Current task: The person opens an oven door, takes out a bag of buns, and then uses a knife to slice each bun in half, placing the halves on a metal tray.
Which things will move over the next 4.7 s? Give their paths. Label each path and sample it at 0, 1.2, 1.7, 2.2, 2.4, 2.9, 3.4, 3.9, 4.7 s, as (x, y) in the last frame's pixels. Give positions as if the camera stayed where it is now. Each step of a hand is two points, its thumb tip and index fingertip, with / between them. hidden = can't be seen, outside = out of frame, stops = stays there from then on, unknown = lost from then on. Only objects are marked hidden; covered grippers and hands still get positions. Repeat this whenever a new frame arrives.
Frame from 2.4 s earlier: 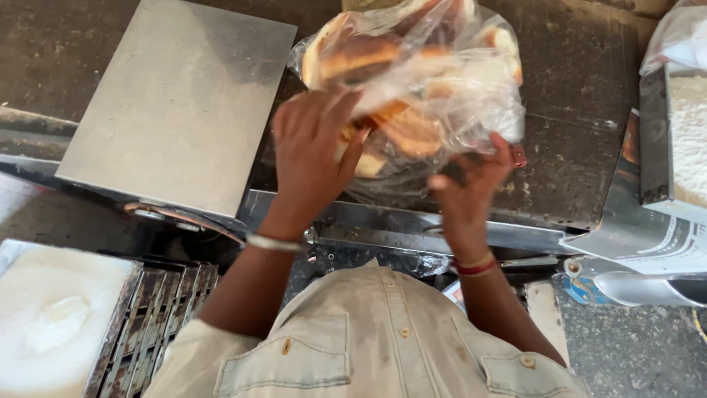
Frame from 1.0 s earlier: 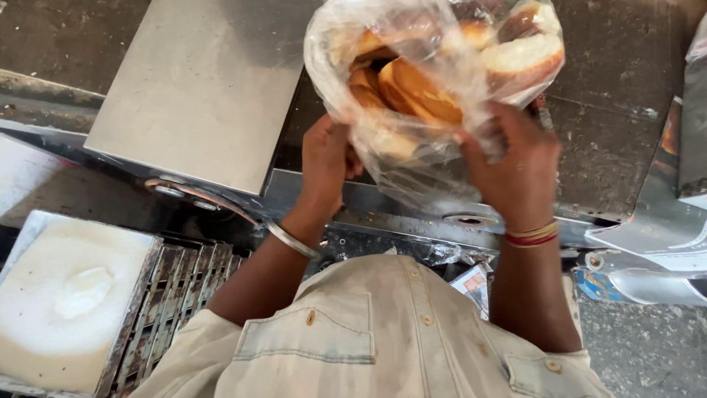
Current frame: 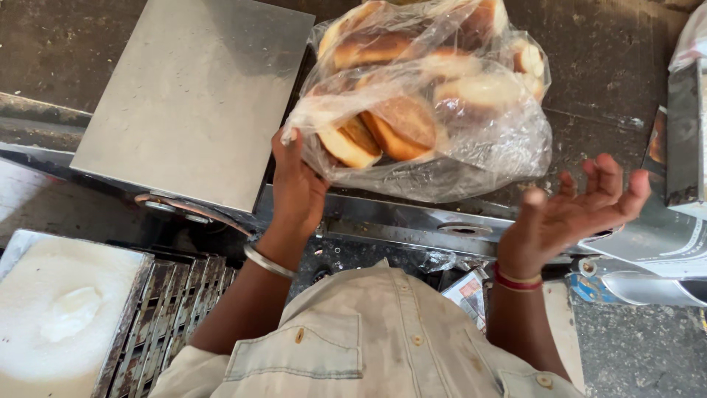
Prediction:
clear plastic bag of buns: (422, 99) (425, 103) (418, 105) (420, 105) (412, 112) (419, 103) (415, 106) (453, 144) (431, 242)
left hand: (290, 136)/(307, 122) (325, 151)/(287, 112) (273, 81)/(284, 90) (300, 144)/(276, 135) (312, 148)/(296, 131) (292, 150)/(303, 134) (290, 150)/(284, 137) (319, 164)/(337, 163) (366, 315)/(369, 321)
right hand: (539, 175)/(627, 167) (543, 152)/(573, 127) (572, 129)/(555, 120) (565, 162)/(599, 151) (503, 156)/(520, 145) (530, 146)/(521, 136) (566, 156)/(548, 130) (585, 206)/(560, 169) (461, 105)/(428, 104)

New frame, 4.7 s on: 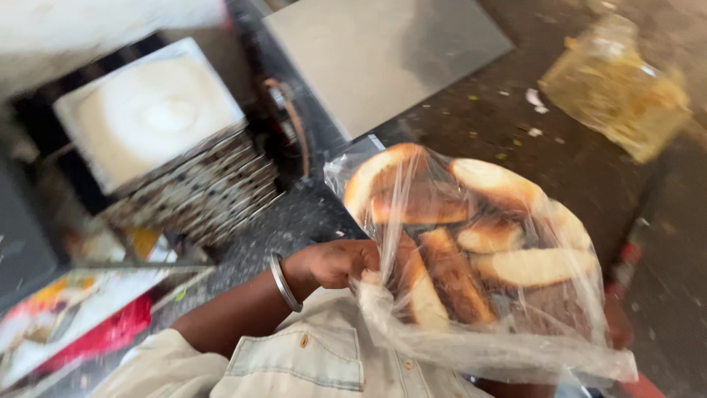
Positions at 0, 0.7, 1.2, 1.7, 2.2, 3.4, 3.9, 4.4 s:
clear plastic bag of buns: (475, 260) (359, 363) (315, 368) (453, 360) (683, 274) outside stops
rectangular metal tray: (387, 50) (387, 50) (387, 50) (387, 50) (387, 50) (443, 80) outside (459, 85)
left hand: (364, 281)/(361, 288) (266, 373)/(260, 374) (228, 391)/(263, 367) (344, 382)/(332, 387) (554, 180)/(558, 198) (371, 146)/(410, 109) outside (382, 161)/(388, 182)
right hand: (598, 174)/(564, 154) (362, 287)/(329, 277) (498, 328)/(442, 314) (654, 368)/(604, 337) (687, 306)/(694, 286) (661, 354)/outside outside (604, 371)/outside

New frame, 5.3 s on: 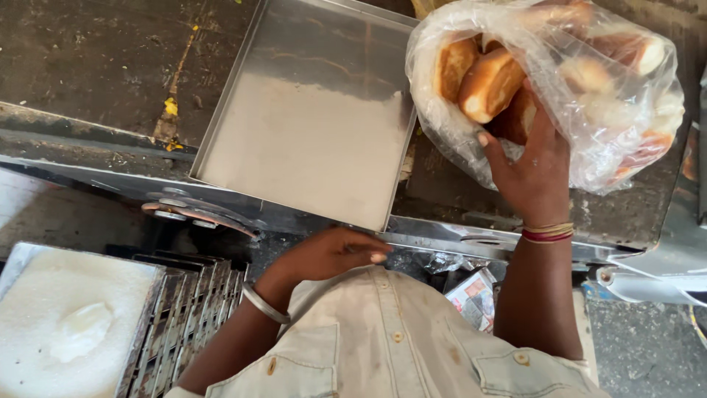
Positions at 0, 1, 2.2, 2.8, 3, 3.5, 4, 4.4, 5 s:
clear plastic bag of buns: (547, 94) (492, 100) stops
long knife with red handle: hidden hidden outside (634, 206) (610, 203) (473, 307) (624, 387) (609, 372) (615, 371)
metal oven door: (581, 332) (581, 332) (581, 332) (581, 332) (581, 332) (581, 332) (617, 348) (629, 362) (622, 361)
left hand: (377, 261)/(389, 251) (513, 303)/(539, 273) (601, 275)/(605, 225) (530, 271)/(556, 231) (494, 271)/(525, 238) (429, 301)/(462, 280) (448, 332)/(473, 316) (477, 350)/(490, 332) (460, 362)/(464, 343)
right hand: (486, 134)/(529, 84) (647, 184)/(646, 183) outside (566, 279)/(566, 265) (545, 241)/(540, 238) (445, 342)/(454, 344) outside (580, 390)/(590, 386) outside/(595, 392)

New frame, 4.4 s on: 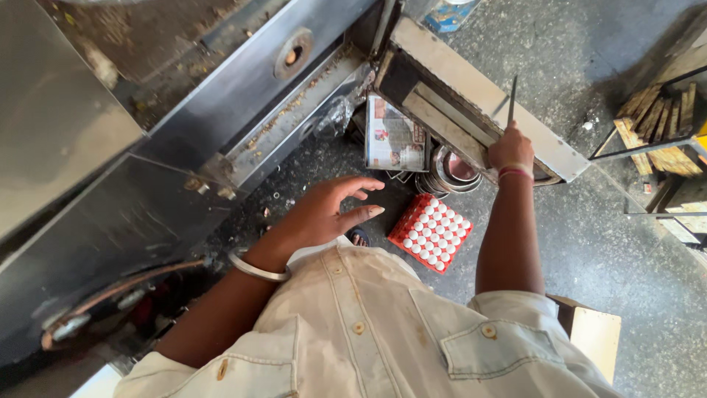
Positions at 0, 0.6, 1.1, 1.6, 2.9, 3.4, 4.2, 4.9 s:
long knife with red handle: (511, 107) (508, 106) (454, 149) (378, 172) outside outside outside outside
metal oven door: (481, 105) (457, 106) (411, 147) (335, 159) (193, 161) stops
single oblong bun: outside outside outside outside outside (105, 69) outside outside
left hand: (378, 215)/(381, 186) (382, 232)/(378, 211) (356, 240)/(358, 219) (323, 246)/(331, 228) outside (110, 96)/outside outside outside
right hand: (505, 141)/(511, 130) (525, 132)/(511, 133) (471, 167)/(460, 171) (398, 206)/(397, 195) (309, 18)/(329, 18) (250, 84)/(234, 90) (42, 187)/(48, 176) (84, 176)/(94, 164)

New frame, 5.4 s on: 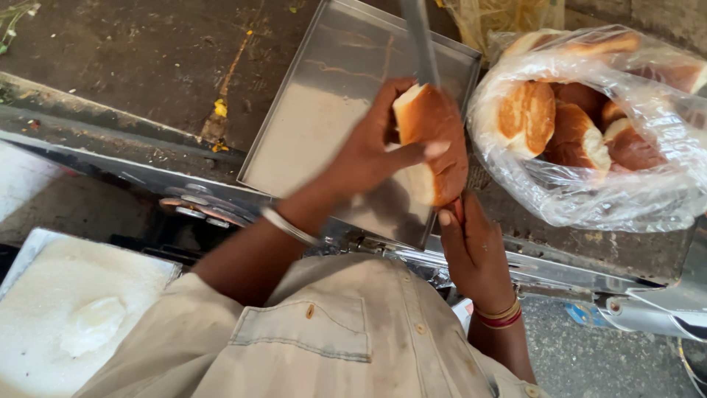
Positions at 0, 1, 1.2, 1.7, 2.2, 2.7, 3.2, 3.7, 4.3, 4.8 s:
long knife with red handle: (428, 77) (561, 122) (615, 142) outside (696, 197) (667, 188) (672, 196) (662, 178) (605, 143) (479, 118)
single oblong bun: (433, 144) (371, 30) (365, 27) stops
joined pair of buns: (526, 118) (526, 118) (526, 118) (545, 128) (546, 117) (547, 116) (572, 77) (604, 91) (438, 166) (411, 149)
left hand: (430, 133)/(413, 70) (350, 41)/outside (452, 58)/(465, 22) (512, 136)/(538, 116) (534, 117)/(534, 97) (499, 156)/(551, 89) (556, 68)/(558, 53) (566, 109)/(581, 53) (413, 173)/(413, 145) (406, 200)/(405, 146)
right hand: (447, 210)/(449, 215) (528, 226)/(501, 224) (553, 240)/(521, 232) (613, 281)/(579, 268) (611, 276)/(579, 264) (588, 272)/(559, 261) (584, 279)/(560, 269) (557, 268)/(541, 255) (513, 238)/(504, 221) (448, 222)/(460, 207)

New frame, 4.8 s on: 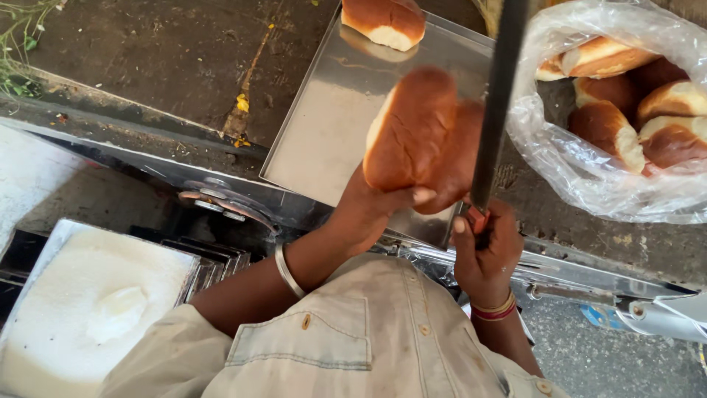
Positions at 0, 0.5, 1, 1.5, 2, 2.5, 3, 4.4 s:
long knife with red handle: (497, 111) (515, 106) (466, 101) (424, 106) (433, 96) (401, 114) (385, 129) (378, 118)
joined pair of buns: (425, 142) (418, 115) (448, 87) (385, 28) (444, 139) (420, 129) (404, 127) (395, 124)
left hand: (419, 195)/(419, 139) (403, 161)/(412, 107) (428, 142)/(438, 88) (373, 94)/(374, 27) (428, 199)/(434, 161) (384, 148)/(398, 111) (368, 156)/(385, 118) (361, 148)/(382, 114)
right hand: (461, 217)/(475, 202) (474, 200)/(484, 189) (450, 203)/(455, 210) (447, 210)/(452, 201) (448, 209)/(454, 197) (451, 217)/(437, 218) (453, 222)/(440, 211) (445, 207)/(445, 211)

